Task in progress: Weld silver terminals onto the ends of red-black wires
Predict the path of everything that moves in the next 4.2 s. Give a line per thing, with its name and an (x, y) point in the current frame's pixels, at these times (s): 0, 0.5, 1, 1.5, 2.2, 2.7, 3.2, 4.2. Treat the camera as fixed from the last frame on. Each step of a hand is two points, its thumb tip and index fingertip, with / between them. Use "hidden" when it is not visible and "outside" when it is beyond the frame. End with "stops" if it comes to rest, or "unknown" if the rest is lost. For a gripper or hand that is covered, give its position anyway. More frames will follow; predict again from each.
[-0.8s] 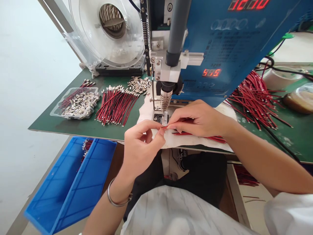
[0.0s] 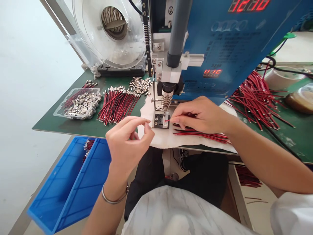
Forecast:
red-black wire: (189, 116) (187, 118) (187, 119) (187, 120) (187, 120) (188, 119) (188, 119) (194, 107)
left hand: (147, 128)/(154, 126) (163, 126)/(162, 125) (160, 126)/(162, 124) (160, 127)/(163, 126) (158, 127)/(161, 127) (164, 126)/(165, 129) (161, 127)/(164, 129) (160, 134)/(163, 145)
right hand: (171, 122)/(173, 127) (168, 123)/(171, 128) (168, 122)/(170, 127) (168, 122)/(171, 127) (168, 123)/(173, 128) (168, 124)/(171, 129) (167, 126)/(170, 128) (179, 133)/(171, 137)

